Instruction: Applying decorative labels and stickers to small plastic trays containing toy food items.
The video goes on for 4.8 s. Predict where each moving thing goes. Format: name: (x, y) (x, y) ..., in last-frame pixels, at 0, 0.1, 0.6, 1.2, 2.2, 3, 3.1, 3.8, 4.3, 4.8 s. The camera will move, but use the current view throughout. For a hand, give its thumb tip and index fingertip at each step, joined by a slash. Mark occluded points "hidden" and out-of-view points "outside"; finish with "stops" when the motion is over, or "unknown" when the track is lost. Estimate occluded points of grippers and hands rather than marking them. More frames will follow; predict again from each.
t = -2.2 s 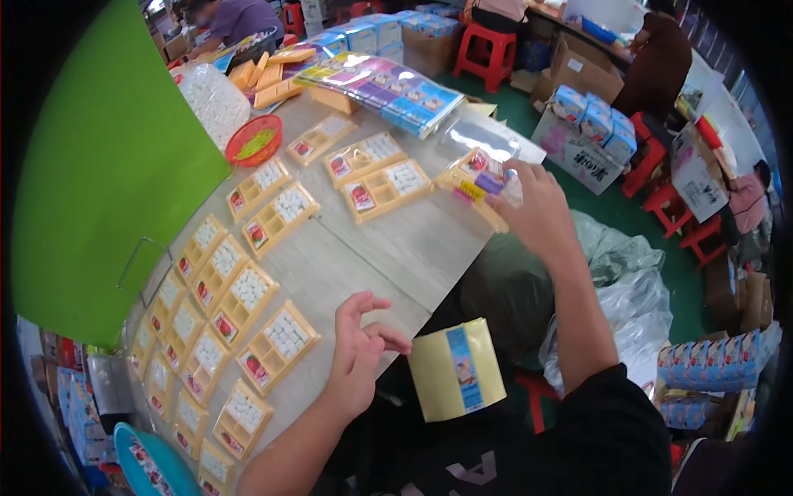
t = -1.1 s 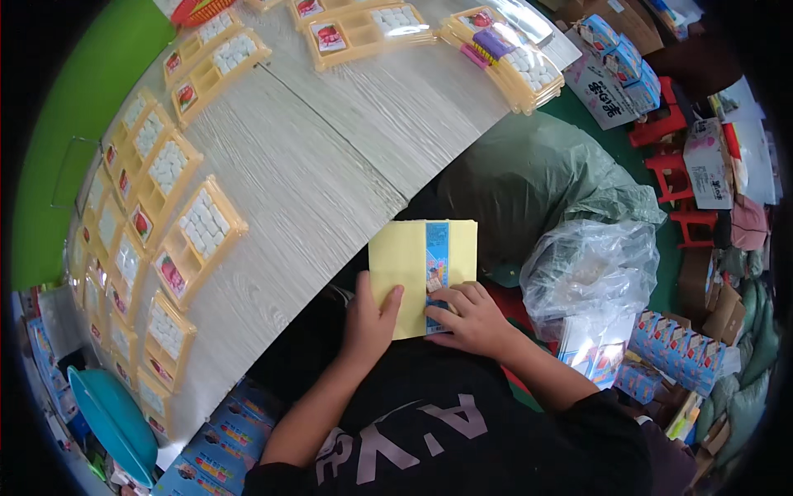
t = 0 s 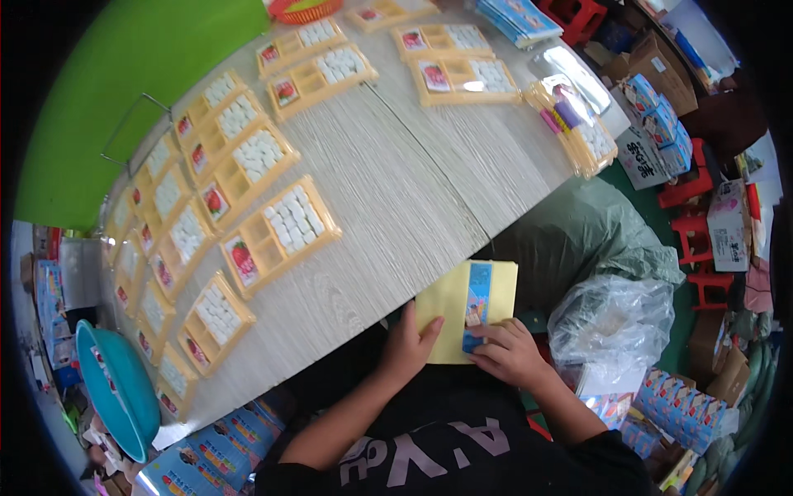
yellow candy tray with strawberry card: (466, 81) (466, 81) (466, 81) (466, 81) (436, 181) (431, 178) (431, 178) (431, 178) (431, 178) (424, 229)
blue label sticker strip: (477, 308) (478, 302) (563, 280) (564, 259) (580, 289) (418, 182) (413, 186) (408, 219) (414, 199) (397, 221)
left hand: (439, 319)/(423, 310) (438, 319)/(419, 298) (434, 336)/(413, 328) (462, 202)/(474, 150) (444, 223)/(444, 184) (342, 180)/(341, 161) (332, 186)/(334, 167) (319, 217)/(312, 162) (336, 200)/(337, 145) (384, 197)/(365, 134)
right hand: (475, 357)/(481, 350) (490, 345)/(498, 340) (604, 293)/(610, 293) (591, 277)/(593, 273) (635, 289)/(636, 282) (494, 220)/(495, 212) (491, 230)/(491, 217) (487, 243)/(490, 230) (490, 244)/(489, 227) (462, 310)/(448, 297)

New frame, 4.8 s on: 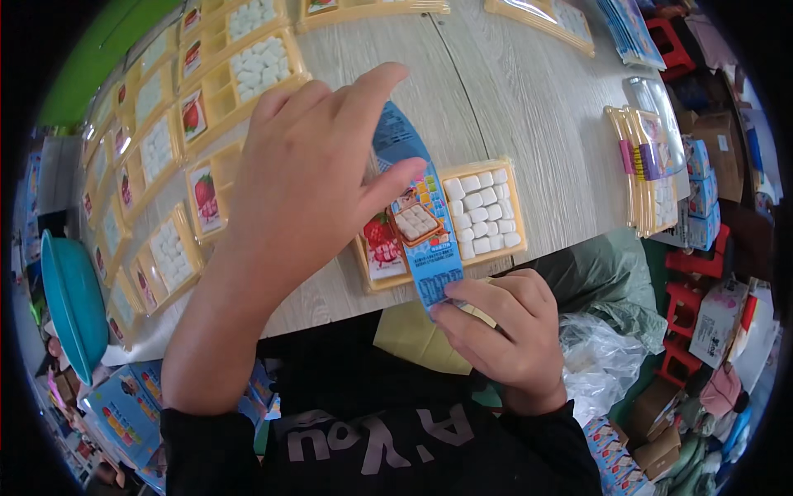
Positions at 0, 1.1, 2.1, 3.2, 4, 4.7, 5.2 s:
yellow candy tray with strawberry card: (444, 224) (459, 234) (438, 351) (454, 345) (452, 252) (436, 262) (447, 284)
blue label sticker strip: (416, 213) (443, 227) (428, 348) (428, 358) (413, 267) (407, 257) (422, 283)
left hand: (407, 166)/(412, 77) (443, 164)/(414, 42) (427, 352)/(446, 290) (453, 349)/(449, 280) (407, 215)/(407, 195) (408, 215)/(410, 204) (430, 237)/(431, 228)
right hand: (450, 325)/(442, 312) (465, 274)/(501, 237) (502, 283)/(521, 264) (441, 339)/(428, 300) (408, 341)/(406, 309) (408, 295)/(421, 257) (477, 297)/(487, 267)

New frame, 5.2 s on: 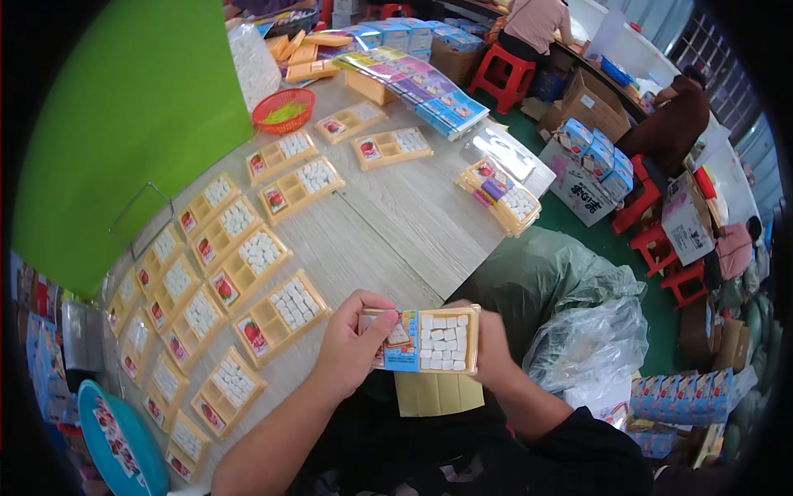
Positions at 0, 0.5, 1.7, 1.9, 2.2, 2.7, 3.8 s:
yellow candy tray with strawberry card: (420, 340) (419, 335) (503, 184) (502, 183) (509, 180) stops
blue label sticker strip: (400, 340) (409, 335) (497, 183) stops
yellow-backed sticker sheet: (439, 387) (439, 387) (439, 387) (439, 387) (439, 387) (437, 369) (469, 383)
left hand: (390, 311)/(389, 308) (394, 311)/(396, 304) (393, 308)/(410, 301) (396, 310)/(411, 302) (409, 322)/(417, 313) (314, 336)/(301, 310) (485, 410)/(455, 355)
right hand: (439, 334)/(435, 314) (439, 367)/(430, 325) (503, 203)/(522, 171) (505, 201)/(527, 163) (512, 232)/(520, 201) (460, 352)/(464, 316) (453, 386)/(460, 346)

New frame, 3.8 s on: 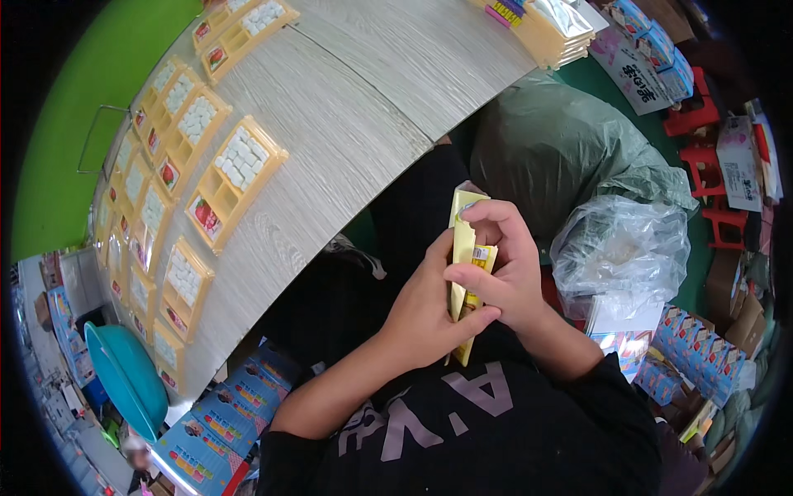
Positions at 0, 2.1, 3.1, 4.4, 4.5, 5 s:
yellow-backed sticker sheet: (470, 273) (456, 226) (403, 226) (432, 217) (431, 218) (427, 213)
left hand: (491, 313)/(458, 227) (361, 189)/(359, 183) (315, 275)/(299, 265) (448, 252)/(409, 197) (447, 253)/(408, 198) (444, 248)/(395, 189)
right hand: (446, 275)/(461, 216) (411, 152)/(397, 127) (468, 289)/(467, 266) (480, 280)/(479, 263) (479, 279)/(478, 263) (470, 266)/(468, 248)

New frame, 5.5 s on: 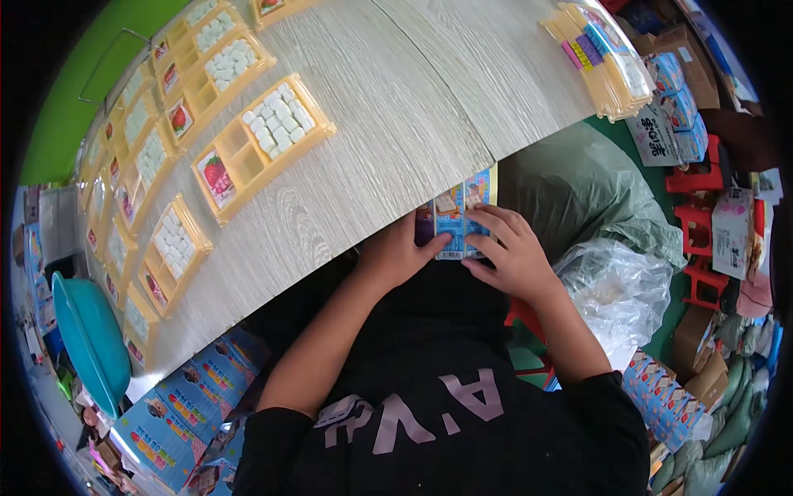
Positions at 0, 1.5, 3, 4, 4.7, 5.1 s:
left hand: (445, 242)/(416, 182) (446, 208)/(427, 185) (433, 205)/(416, 184) (438, 218)/(415, 189) (445, 209)/(423, 188) (445, 209)/(421, 185)
right hand: (470, 260)/(471, 240) (458, 250)/(461, 231) (450, 246)/(454, 232) (449, 247)/(459, 210) stops

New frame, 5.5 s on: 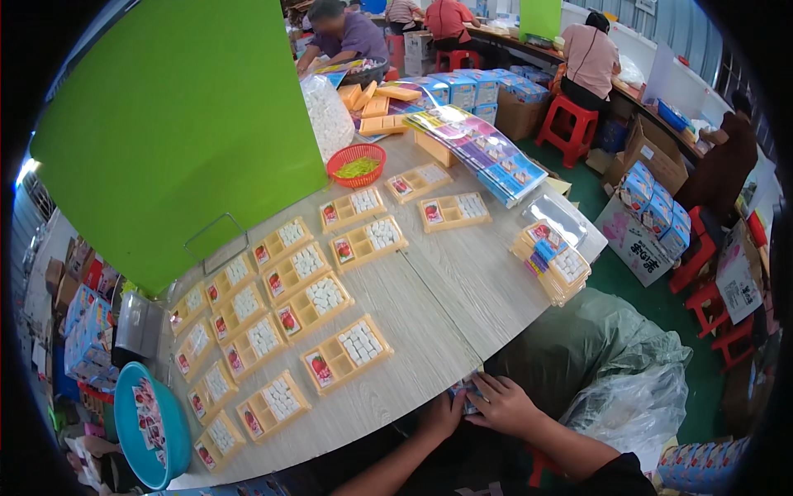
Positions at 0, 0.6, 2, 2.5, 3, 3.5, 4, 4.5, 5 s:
left hand: (464, 392)/(446, 375) (462, 392)/(447, 379) (447, 395)/(435, 374) (456, 376)/(445, 352) (464, 425)/(452, 388) (469, 433)/(454, 390) stops
right hand: (470, 415)/(472, 395) (470, 417)/(471, 409) (478, 411)/(478, 405) (479, 422)/(482, 409) (483, 429)/(482, 410) (484, 428)/(482, 414) stops

